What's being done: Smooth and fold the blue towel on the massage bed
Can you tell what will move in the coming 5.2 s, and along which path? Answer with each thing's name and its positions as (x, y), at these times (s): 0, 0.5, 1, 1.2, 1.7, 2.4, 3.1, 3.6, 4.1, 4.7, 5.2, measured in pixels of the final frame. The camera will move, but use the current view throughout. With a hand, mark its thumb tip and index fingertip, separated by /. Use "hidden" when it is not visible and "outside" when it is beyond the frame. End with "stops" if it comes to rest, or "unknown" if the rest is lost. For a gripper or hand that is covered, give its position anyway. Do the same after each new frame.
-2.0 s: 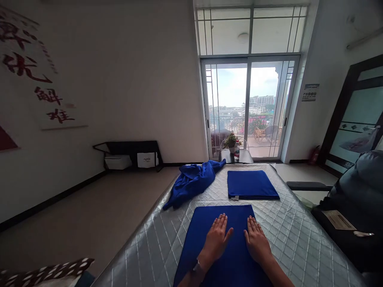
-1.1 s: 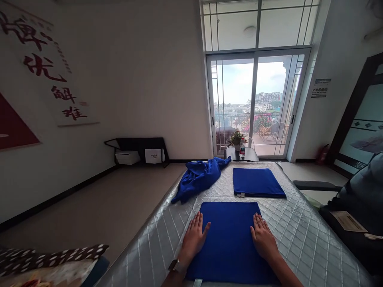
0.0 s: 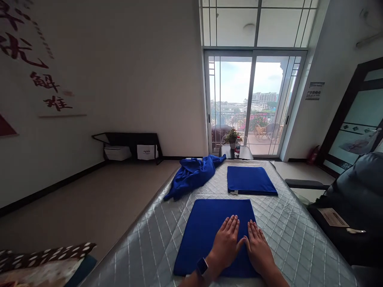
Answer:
left hand: (239, 236)/(236, 218) (236, 238)/(233, 221) (199, 243)/(194, 226) (198, 245)/(195, 226) (203, 247)/(199, 227) (245, 263)/(242, 238) (199, 263)/(191, 241) (200, 267)/(191, 241) (200, 266)/(190, 241) (252, 242)/(251, 223) (203, 228)/(197, 214)
right hand: (246, 238)/(248, 224) (246, 238)/(248, 224) (245, 238)/(248, 224) (245, 239)/(248, 225) (247, 257)/(250, 240) (249, 260)/(250, 242) (250, 264)/(253, 246) (252, 267)/(254, 249) (241, 234)/(246, 221) (247, 237)/(246, 223) (245, 234)/(247, 221)

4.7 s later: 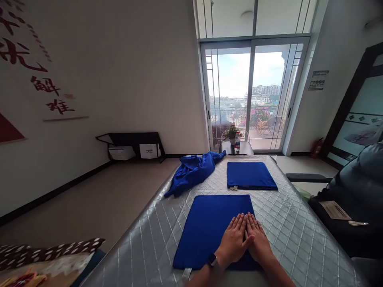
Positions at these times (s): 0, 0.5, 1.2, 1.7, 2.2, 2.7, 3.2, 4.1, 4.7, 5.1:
left hand: (250, 237)/(249, 218) (202, 223)/(196, 210) (199, 223)/(193, 211) (200, 223)/(193, 212) (218, 220)/(215, 208) (243, 207)/(240, 199) (205, 202)/(199, 195) (205, 202)/(199, 195) (245, 206)/(244, 197) (227, 204)/(224, 196)
right hand: (246, 231)/(245, 218) (243, 228)/(246, 216) (240, 210)/(243, 201) (241, 205)/(245, 196) (242, 205)/(246, 196) (244, 206)/(246, 196) (242, 205)/(246, 196) (240, 204)/(243, 195) (243, 207)/(242, 196) (240, 204)/(243, 195)

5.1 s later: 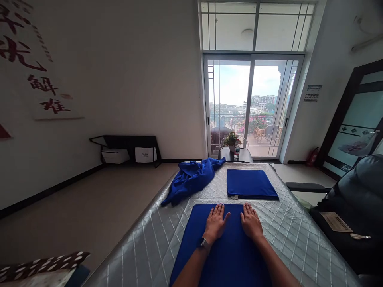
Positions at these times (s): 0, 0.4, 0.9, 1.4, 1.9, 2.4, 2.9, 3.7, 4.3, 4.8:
left hand: (228, 215)/(224, 206) (210, 213)/(204, 204) (208, 213)/(204, 204) (247, 225)/(244, 213) (210, 224)/(205, 212) (206, 224)/(200, 212) (208, 223)/(202, 211) (216, 239)/(211, 223) (202, 241)/(196, 226) (250, 264)/(247, 240)
right hand: (242, 214)/(244, 205) (242, 215)/(244, 205) (243, 224)/(245, 213) (246, 227)/(245, 214) (244, 224)/(246, 213) (244, 230)/(246, 218) (244, 235)/(247, 222) (245, 236)/(247, 223) (245, 249)/(248, 234) (249, 258)/(249, 240)

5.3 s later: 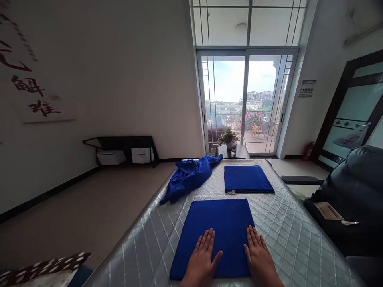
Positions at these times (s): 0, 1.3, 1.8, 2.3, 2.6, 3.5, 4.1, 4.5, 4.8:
left hand: (220, 254)/(215, 233) (249, 278)/(248, 248) (196, 265)/(188, 244) (195, 265)/(188, 245) (196, 265)/(188, 246) (208, 231)/(203, 217) (199, 231)/(193, 218) stops
right hand: (245, 245)/(247, 230) (245, 266)/(246, 249) (245, 266)/(247, 247) (243, 249)/(245, 234) (241, 230)/(244, 218) (243, 232)/(245, 219) (241, 226)/(243, 214) (239, 208)/(241, 199) (239, 209)/(242, 200)

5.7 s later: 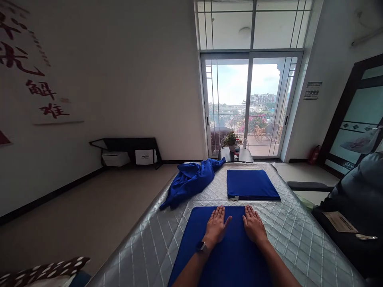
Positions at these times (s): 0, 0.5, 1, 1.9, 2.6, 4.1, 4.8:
left hand: (230, 218)/(224, 208) (205, 215)/(199, 206) (207, 214)/(200, 206) unknown
right hand: (244, 217)/(246, 207) (244, 218)/(246, 207) (243, 223)/(246, 212) (244, 223)/(245, 212) (243, 217)/(245, 207) (243, 224)/(245, 212) (243, 226)/(245, 214)

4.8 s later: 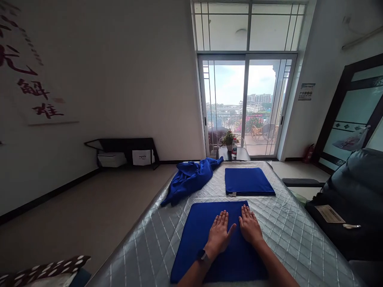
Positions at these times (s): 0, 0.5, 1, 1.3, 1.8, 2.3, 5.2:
left hand: (232, 226)/(228, 214) (199, 225)/(194, 213) (219, 230)/(215, 215) (246, 242)/(244, 224) (200, 242)/(194, 226) (199, 242)/(194, 226) unknown
right hand: (240, 219)/(242, 207) (241, 220)/(242, 209) (242, 237)/(244, 223) (244, 239)/(243, 225) (243, 237)/(244, 223) (245, 256)/(246, 239) unknown

